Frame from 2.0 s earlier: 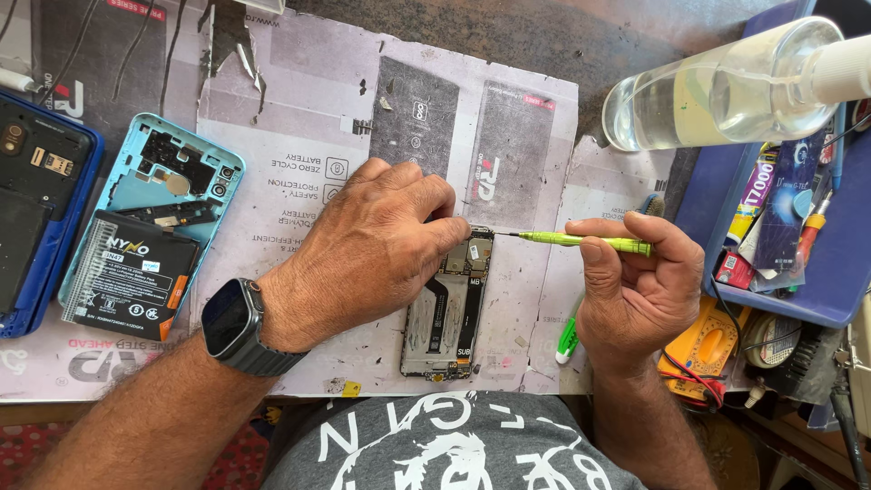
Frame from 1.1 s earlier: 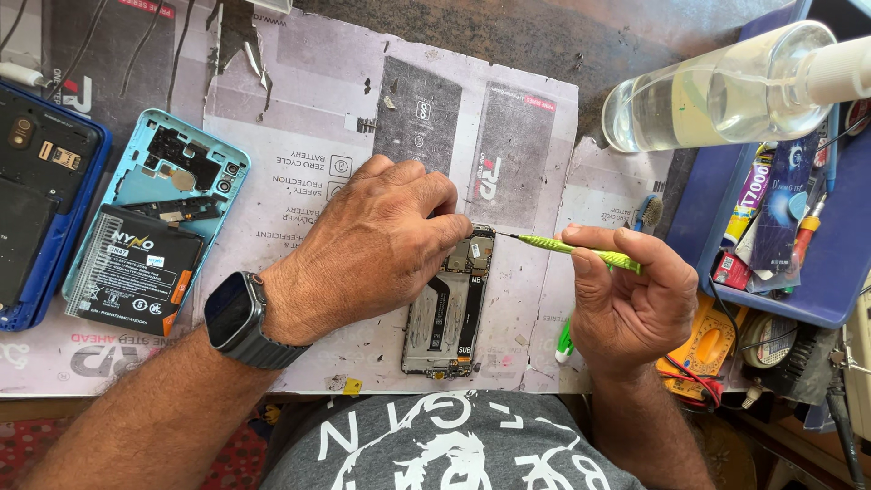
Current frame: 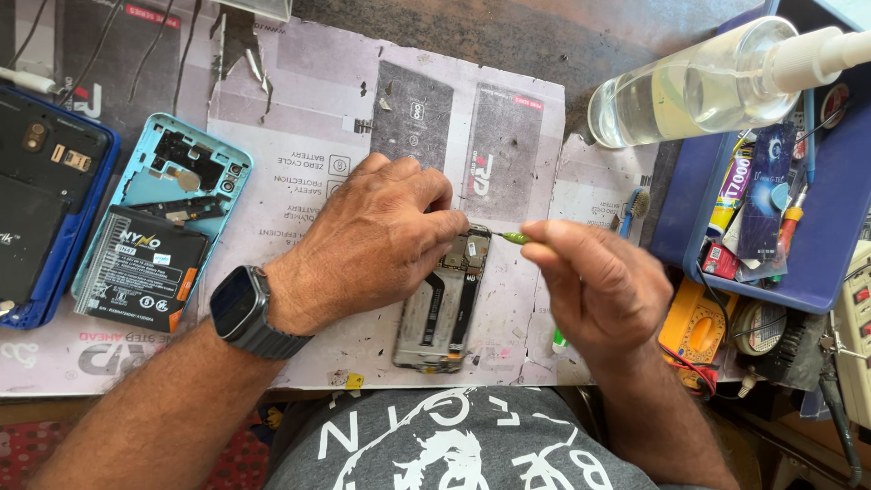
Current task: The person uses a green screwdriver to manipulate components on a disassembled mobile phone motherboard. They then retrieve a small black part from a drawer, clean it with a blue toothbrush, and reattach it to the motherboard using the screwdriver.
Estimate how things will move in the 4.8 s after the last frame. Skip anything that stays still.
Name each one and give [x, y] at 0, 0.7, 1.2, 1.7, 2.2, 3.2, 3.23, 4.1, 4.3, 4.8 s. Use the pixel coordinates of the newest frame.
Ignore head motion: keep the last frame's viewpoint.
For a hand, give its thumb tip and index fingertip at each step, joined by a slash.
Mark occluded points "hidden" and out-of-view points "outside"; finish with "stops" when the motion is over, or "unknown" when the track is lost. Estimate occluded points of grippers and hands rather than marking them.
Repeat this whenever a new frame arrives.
green precision screwdriver: [524, 240] [523, 245] [542, 247] [539, 250] [538, 247] [535, 240] [535, 242] [603, 170] [551, 61] [501, 14]
left hand: [450, 245]/[460, 228] [445, 258]/[453, 230] [447, 261]/[451, 235] [447, 261]/[449, 237] [456, 251]/[462, 229] [453, 260]/[463, 233] [453, 259]/[463, 232] [454, 218]/[457, 210] [373, 123]/[373, 101] [306, 103]/[262, 49]
right hand: [525, 248]/[551, 221] [536, 261]/[546, 239] [522, 249]/[556, 212] [516, 254]/[547, 219] [532, 243]/[544, 219] [530, 248]/[560, 216] [531, 246]/[558, 214] [584, 169]/[643, 127] [529, 55]/outside [486, 3]/outside

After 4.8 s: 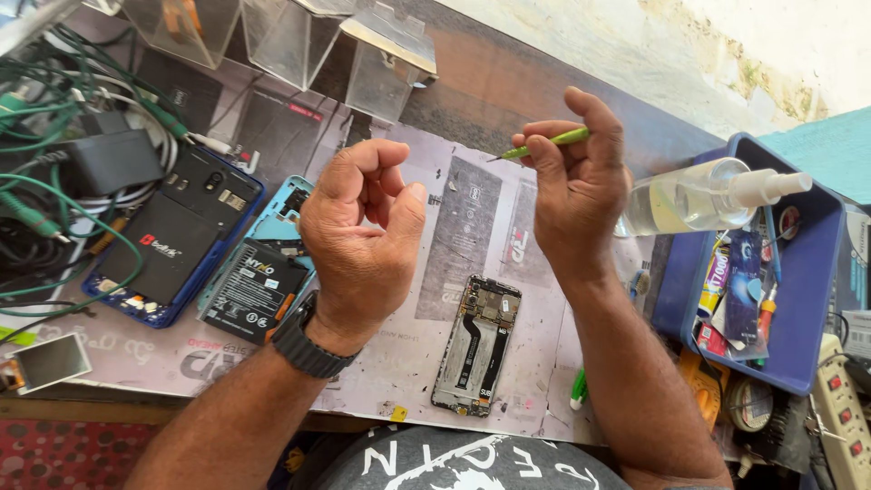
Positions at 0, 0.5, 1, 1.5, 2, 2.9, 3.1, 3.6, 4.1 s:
green precision screwdriver: [547, 144] [568, 217] [540, 223] [567, 228] [558, 246] [593, 272] [591, 272] [586, 285] [581, 296]
left hand: [416, 187]/[401, 152] [427, 182]/[415, 162] [443, 192]/[436, 169] [471, 232]/[468, 233] [485, 263]/[470, 252] [501, 271]/[492, 264] [498, 266]/[490, 265] [496, 268]/[488, 267] [465, 277]/[463, 260]
right hand: [536, 136]/[568, 100] [560, 213]/[593, 181] [534, 221]/[561, 185] [559, 224]/[590, 192] [556, 245]/[591, 213] [588, 275]/[637, 246] [586, 276]/[637, 245] unknown

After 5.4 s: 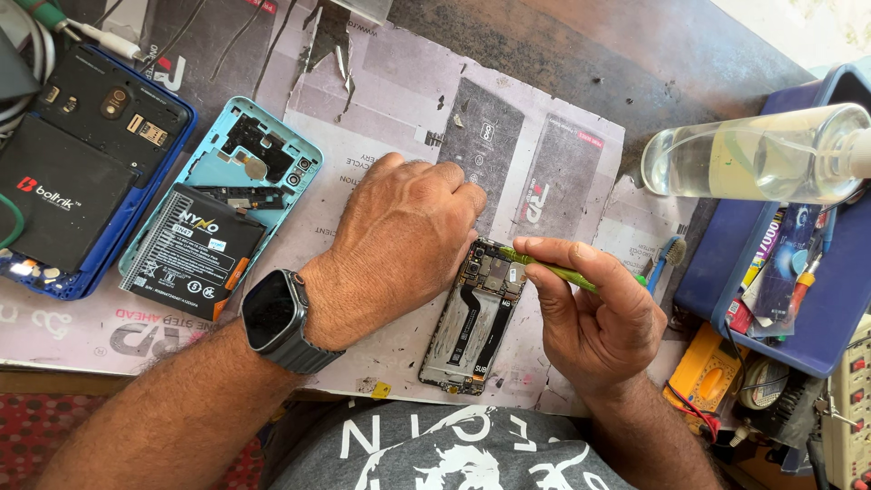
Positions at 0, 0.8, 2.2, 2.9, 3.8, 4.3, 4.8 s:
green precision screwdriver: [547, 265] [533, 259] hidden [530, 253] [526, 250] hidden hidden
left hand: [470, 234]/[466, 216] [460, 264]/[465, 224] [465, 266]/[469, 230] [468, 266]/[464, 235] [467, 265]/[465, 231] [467, 267]/[465, 234] [464, 257]/[454, 227]
right hand: [535, 273]/[574, 242] [516, 273]/[561, 224] [523, 256]/[538, 229] [520, 259]/[548, 220] [529, 251]/[544, 223] [527, 248]/[545, 217] [516, 248]/[543, 215]

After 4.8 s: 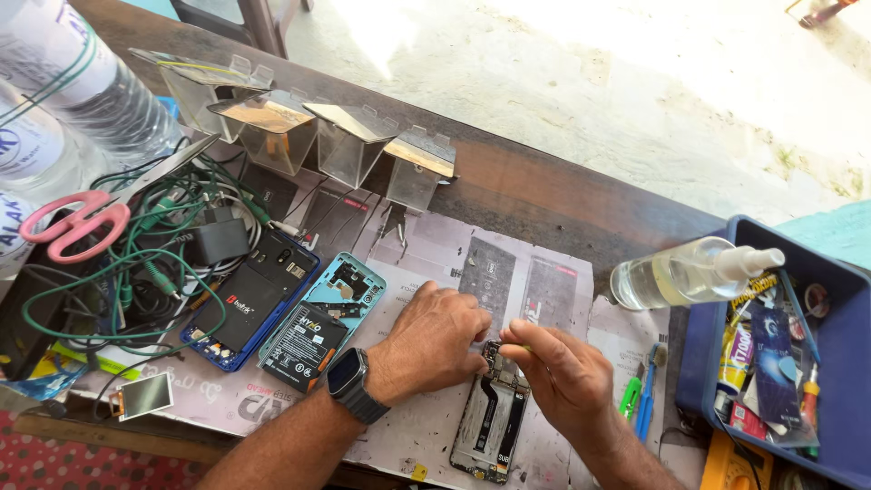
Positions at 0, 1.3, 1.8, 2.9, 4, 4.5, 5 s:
green precision screwdriver: hidden [587, 351] [588, 352] [595, 359] [586, 422] [561, 396] [557, 380]
left hand: [480, 369]/[471, 347] [488, 366]/[480, 340] [487, 365]/[478, 340] [488, 368]/[479, 343] [507, 327]/[477, 332] [501, 312]/[471, 323] [502, 318]/[473, 327]
right hand: [508, 351]/[515, 321] [584, 360]/[605, 334] [584, 360]/[605, 333] [590, 364]/[608, 342] [564, 444]/[561, 425] [534, 432]/[545, 400] [532, 420]/[544, 381]

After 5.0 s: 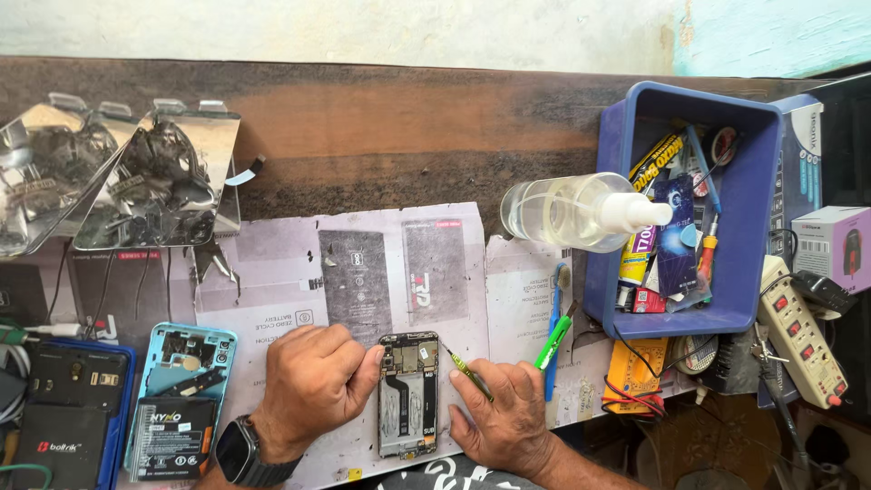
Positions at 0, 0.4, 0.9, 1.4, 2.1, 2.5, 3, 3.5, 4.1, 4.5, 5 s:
green precision screwdriver: [467, 372] [476, 383] [492, 452] stops
small black mobile phone: hidden hidden hidden hidden outside outside outside outside stops
left hand: [383, 348]/[351, 373] [400, 366]/[367, 391] outside outside outside outside outside outside outside outside outside
right hand: [452, 407]/[456, 370] [457, 421]/[469, 381] [479, 422]/[490, 410] outside outside outside outside/[389, 488] outside outside outside outside

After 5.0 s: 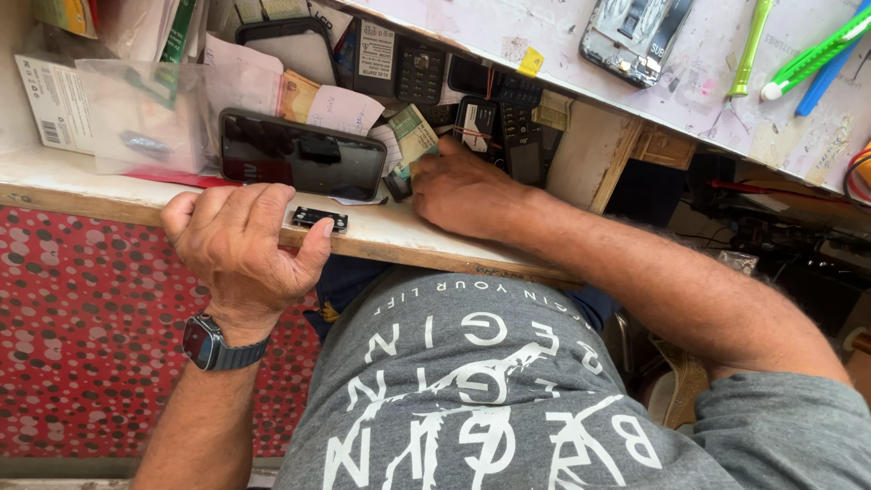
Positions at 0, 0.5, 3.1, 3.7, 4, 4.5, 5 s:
wooden drawer: [324, 182] [320, 183] [385, 143] hidden hidden hidden hidden
left hand: [333, 216]/[285, 198] [325, 217]/[283, 198] [404, 194]/[335, 133] [445, 45]/outside [553, 48]/outside outside outside
right hand: [425, 214]/[432, 213] [496, 124]/[483, 119] outside outside unknown

